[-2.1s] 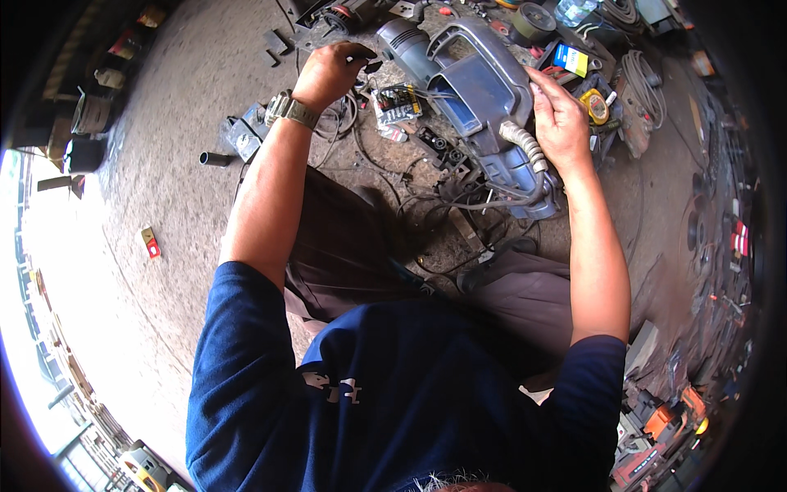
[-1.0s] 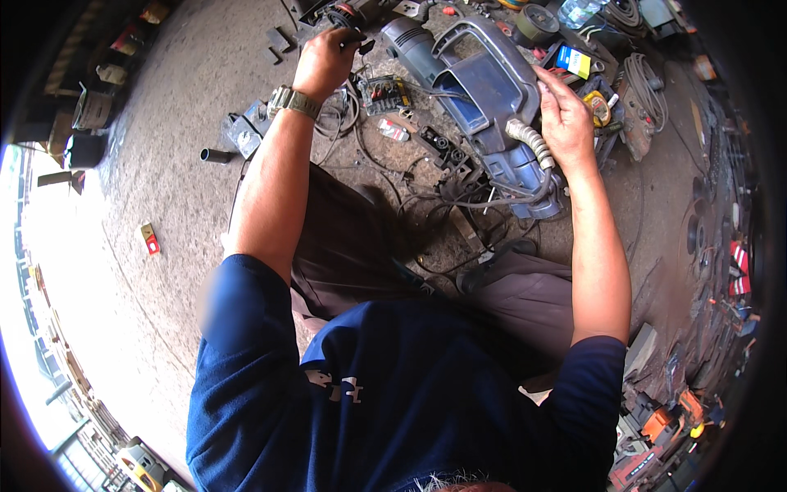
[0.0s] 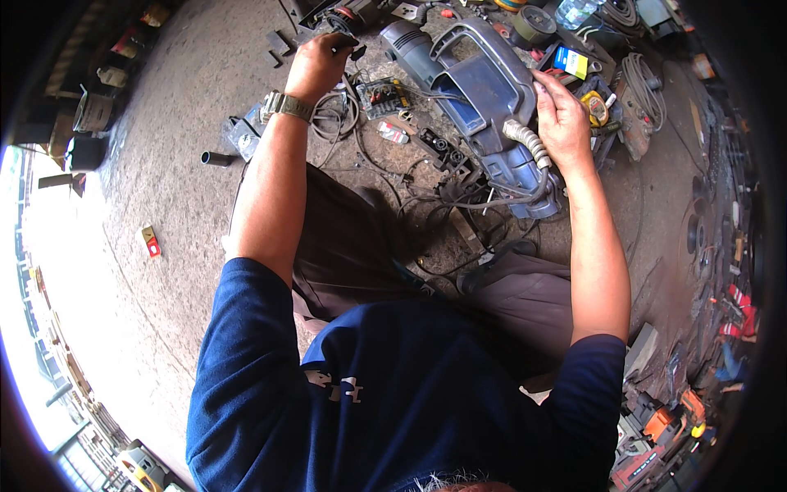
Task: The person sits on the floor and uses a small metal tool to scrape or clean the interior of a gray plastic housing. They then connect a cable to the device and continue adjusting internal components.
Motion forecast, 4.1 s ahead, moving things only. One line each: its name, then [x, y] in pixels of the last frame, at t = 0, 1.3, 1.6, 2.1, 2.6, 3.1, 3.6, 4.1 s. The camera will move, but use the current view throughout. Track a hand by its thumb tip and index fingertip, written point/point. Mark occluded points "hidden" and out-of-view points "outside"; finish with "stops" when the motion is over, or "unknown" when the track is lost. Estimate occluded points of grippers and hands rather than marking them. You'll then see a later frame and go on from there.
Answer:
black cable with plug: [353, 50] [334, 79] [353, 107] [354, 120] [354, 129] [358, 133] stops
small circuit board with wires: [382, 96] [382, 132] [399, 150] [409, 154] [415, 154] [419, 154] [409, 158] [404, 160]
left hand: [351, 48]/[352, 41] [337, 88]/[336, 73] [353, 116]/[357, 107] [358, 127]/[357, 120] [352, 140]/[350, 137] [355, 142]/[349, 142] [361, 150]/[350, 145] [352, 147]/[349, 139]

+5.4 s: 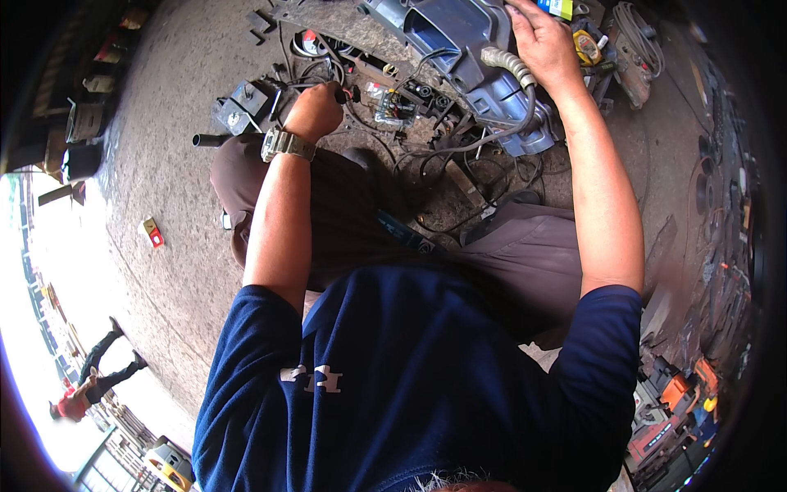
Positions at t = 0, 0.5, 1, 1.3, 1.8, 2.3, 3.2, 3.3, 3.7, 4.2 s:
small circuit board with wires: [395, 108] [407, 113] stops
left hand: [332, 102]/[338, 93] [335, 108]/[339, 106] [338, 111]/[341, 107] [340, 112]/[342, 108] [351, 112]/[344, 104] [395, 120]/[392, 119] [396, 105]/[393, 100] [397, 104]/[396, 98] [390, 106]/[392, 101] [382, 107]/[387, 106]

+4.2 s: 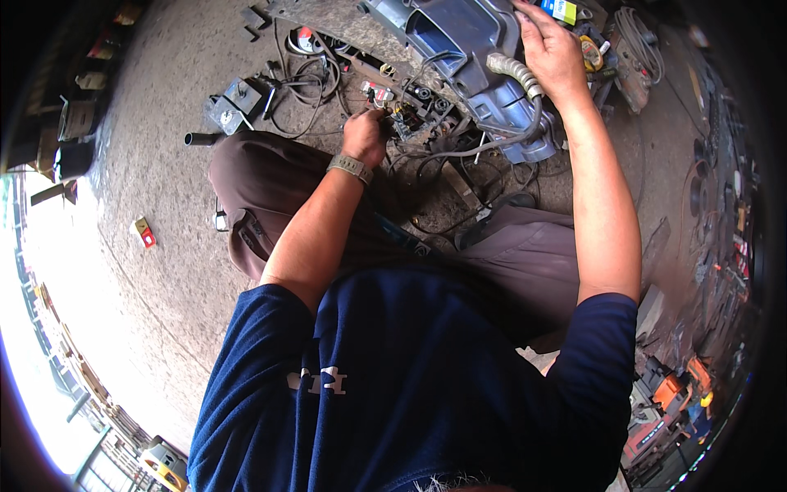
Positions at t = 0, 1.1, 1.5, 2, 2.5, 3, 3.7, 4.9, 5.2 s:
gray-blue power tool housing with handle: [466, 43] hidden hidden [467, 43] [467, 41] [462, 39] [465, 37] [465, 33] [486, 49]
left hand: [379, 108]/[384, 107] [388, 111]/[388, 102] [390, 104]/[390, 100] [381, 110]/[383, 110] [413, 81]/[417, 69] [448, 22]/[460, 21] [485, 31]/[487, 25] [496, 28]/[501, 27] [521, 31]/[510, 27]

